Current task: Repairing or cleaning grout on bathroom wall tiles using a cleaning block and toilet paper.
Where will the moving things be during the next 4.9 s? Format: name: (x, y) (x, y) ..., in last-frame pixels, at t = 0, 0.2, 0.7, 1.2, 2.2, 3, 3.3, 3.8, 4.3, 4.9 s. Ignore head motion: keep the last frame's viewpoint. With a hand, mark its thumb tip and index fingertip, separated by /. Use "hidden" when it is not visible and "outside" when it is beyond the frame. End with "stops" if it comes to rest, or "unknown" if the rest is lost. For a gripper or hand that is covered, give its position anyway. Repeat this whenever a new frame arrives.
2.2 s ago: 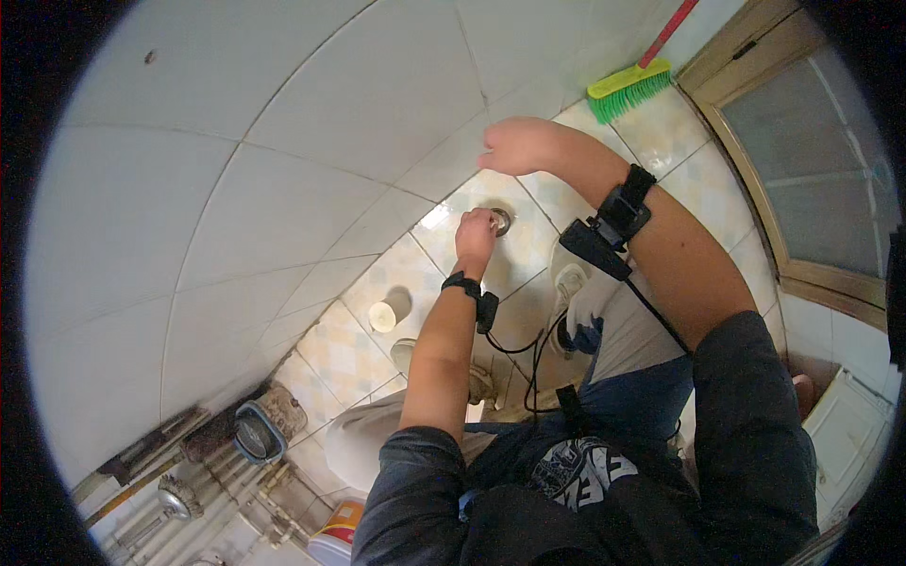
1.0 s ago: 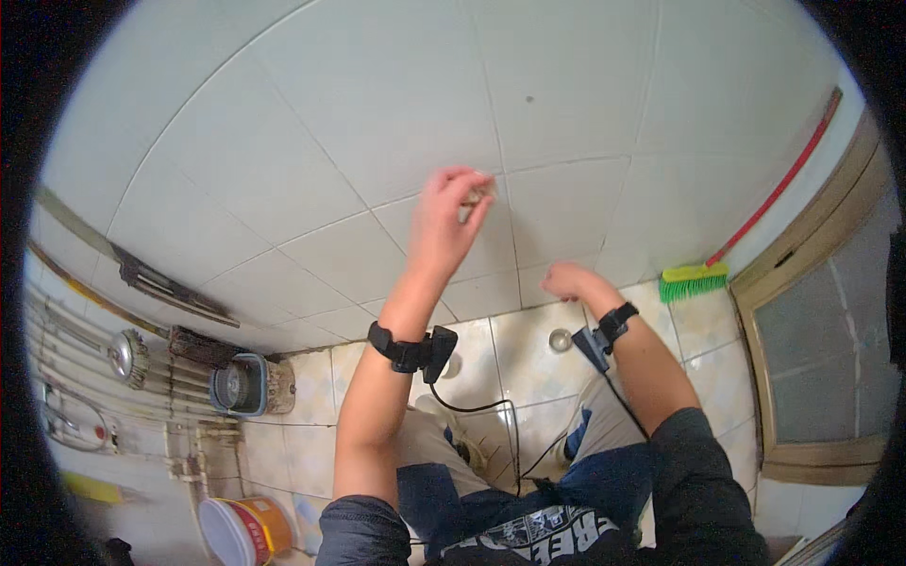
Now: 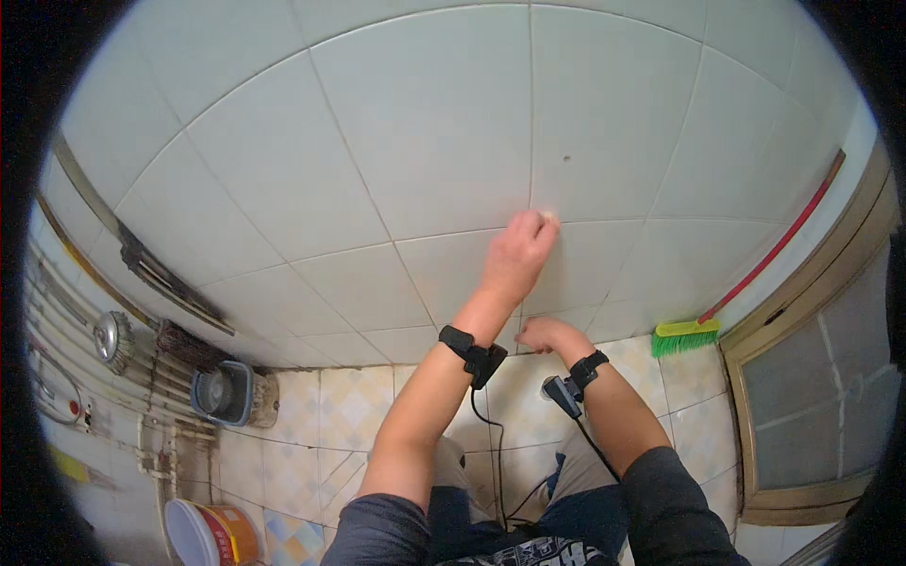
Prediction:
crumpled toilet paper wad: (548, 219) (476, 173) (472, 173) (521, 201) (507, 179) (411, 151) (517, 163) (456, 137) (468, 145) (502, 157)
left hand: (535, 230)/(547, 214) (480, 184)/(476, 164) (490, 182)/(482, 163) (512, 209)/(516, 197) (508, 184)/(501, 165) (427, 144)/(406, 132) (511, 170)/(505, 150) (462, 136)/(447, 121) (480, 141)/(466, 125) (510, 156)/(506, 138)
right hand: (515, 337)/(532, 346) (517, 338)/(536, 345) (520, 338)/(537, 346) (524, 330)/(531, 337) (530, 345)/(540, 349) (521, 342)/(528, 346) (506, 312)/(514, 317) (504, 211)/(510, 222) (523, 231)/(525, 248) (517, 277)/(513, 291)

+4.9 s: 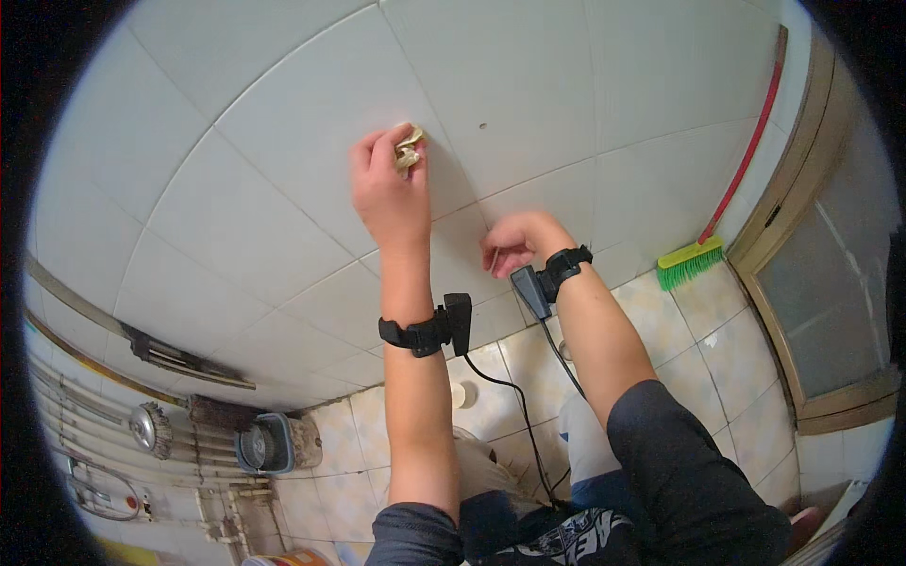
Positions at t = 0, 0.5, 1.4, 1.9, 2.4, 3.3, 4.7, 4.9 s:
crumpled toilet paper wad: (409, 150) (365, 164) (370, 168) (382, 169) (388, 166) (395, 180) (590, 450) (539, 421)
left hand: (417, 146)/(405, 131) (377, 155)/(362, 144) (385, 158)/(370, 150) (386, 166)/(375, 155) (395, 162)/(383, 153) (411, 181)/(412, 161) (612, 490)/(634, 483) (549, 464)/(568, 443)
right hand: (485, 255)/(487, 270) (481, 245)/(489, 254) (472, 210)/(494, 215) (515, 144)/(517, 156) (526, 149)/(524, 178) (522, 110)/(505, 106) (630, 97)/(613, 90) (592, 159)/(575, 152)

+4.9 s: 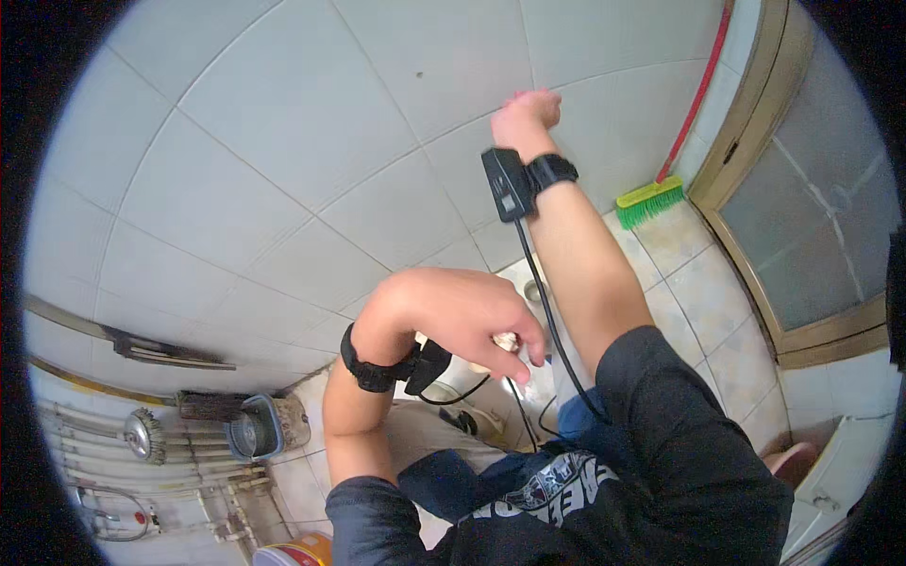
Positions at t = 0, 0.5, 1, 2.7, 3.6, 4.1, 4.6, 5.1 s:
crumpled toilet paper wad: (505, 342) (398, 207) (322, 127) (277, 152) (337, 128) (361, 103) (383, 75) (385, 88)
left hand: (519, 385)/(539, 365) (436, 214)/(448, 214) (339, 101)/(336, 100) (294, 140)/(277, 129) (344, 132)/(331, 111) (359, 105)/(354, 81) (379, 91)/(387, 72) (378, 104)/(387, 89)
right hand: (549, 97)/(531, 92) (455, 65)/(496, 30) (415, 75)/(479, 29) (425, 101)/(487, 27) (420, 104)/(479, 28) (418, 106)/(477, 32) (420, 103)/(476, 29) (422, 112)/(473, 29)

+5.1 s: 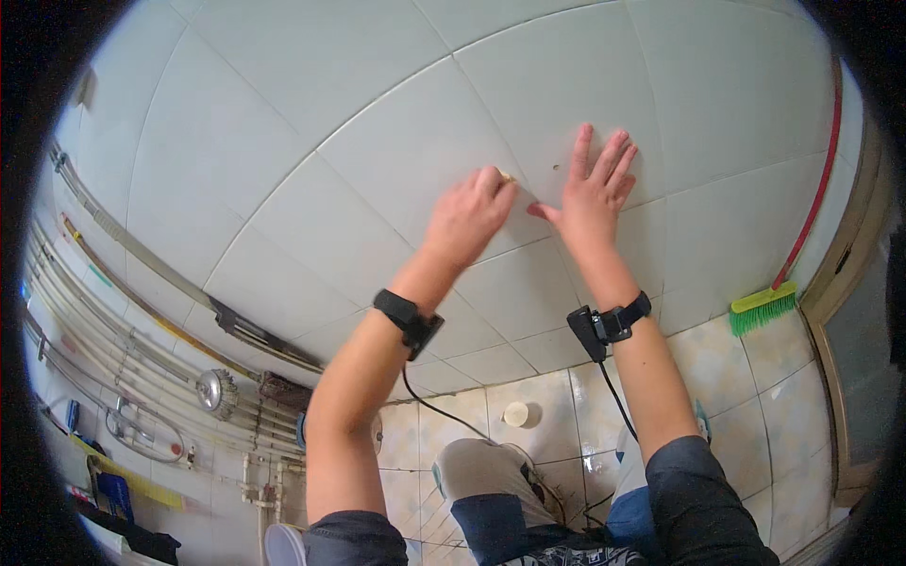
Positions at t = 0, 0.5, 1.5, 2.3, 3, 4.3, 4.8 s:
crumpled toilet paper wad: (505, 180) (469, 184) (401, 196) (420, 212) (381, 193) (479, 283) (450, 269)
left hand: (498, 194)/(507, 181) (490, 214)/(495, 205) (408, 197)/(401, 192) (417, 217)/(414, 209) (397, 187)/(387, 180) (476, 281)/(471, 273) (461, 270)/(452, 259)

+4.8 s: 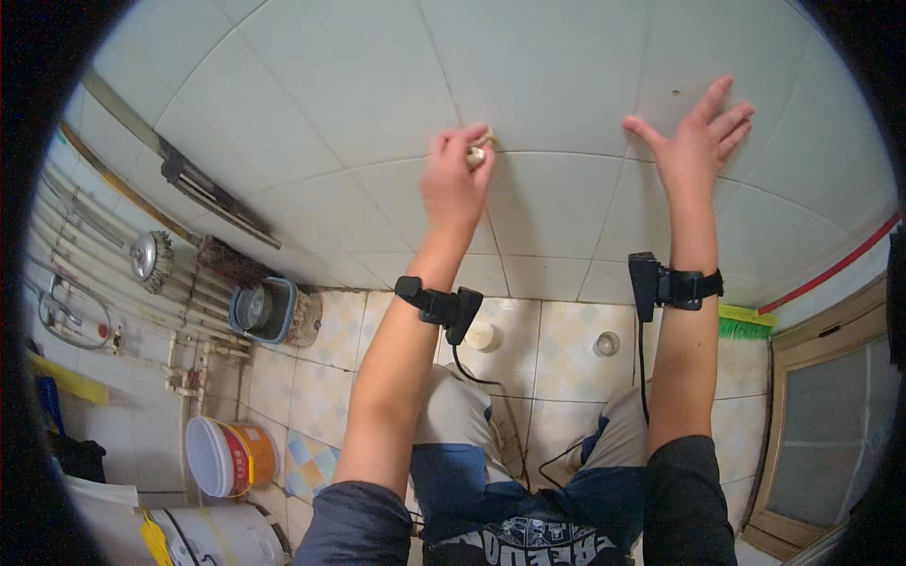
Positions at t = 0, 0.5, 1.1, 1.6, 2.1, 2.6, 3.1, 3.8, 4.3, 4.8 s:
crumpled toilet paper wad: (478, 149) (493, 173) (487, 168) (496, 172) (449, 144) (459, 142) (526, 176) (532, 179) (522, 218) (514, 245)
left hand: (492, 154)/(485, 138) (499, 169)/(495, 147) (493, 172)/(490, 140) (496, 175)/(493, 143) (467, 146)/(453, 128) (473, 141)/(464, 125) (526, 184)/(527, 165) (533, 186)/(535, 171) (543, 227)/(548, 221) (521, 245)/(508, 243)

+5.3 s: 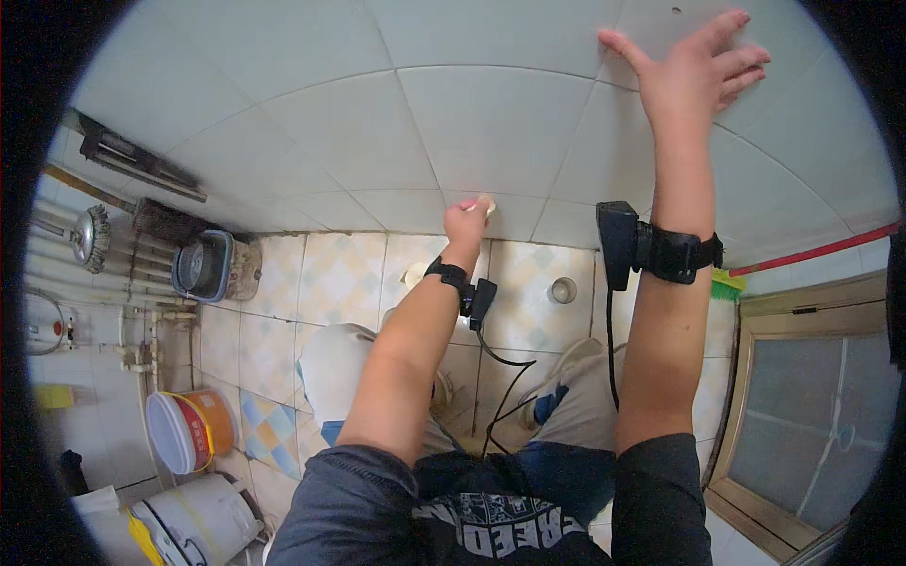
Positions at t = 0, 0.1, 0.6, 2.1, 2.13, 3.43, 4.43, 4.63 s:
crumpled toilet paper wad: (484, 207) (472, 200) (462, 179) (462, 140) (459, 139) (438, 183) (593, 83) (723, 56)
left hand: (482, 199)/(475, 205) (474, 191)/(468, 197) (468, 179)/(466, 186) (462, 141)/(464, 162) (457, 134)/(461, 157) (437, 187)/(434, 195) (517, 116)/(515, 101) (487, 119)/(492, 89)
right hand: (623, 41)/(749, 21) (616, 40)/(750, 19) (618, 43)/(742, 21) (596, 41)/(737, 26) (595, 40)/(736, 25) (599, 38)/(737, 21) (588, 75)/(601, 65) (707, 36)/(728, 39)

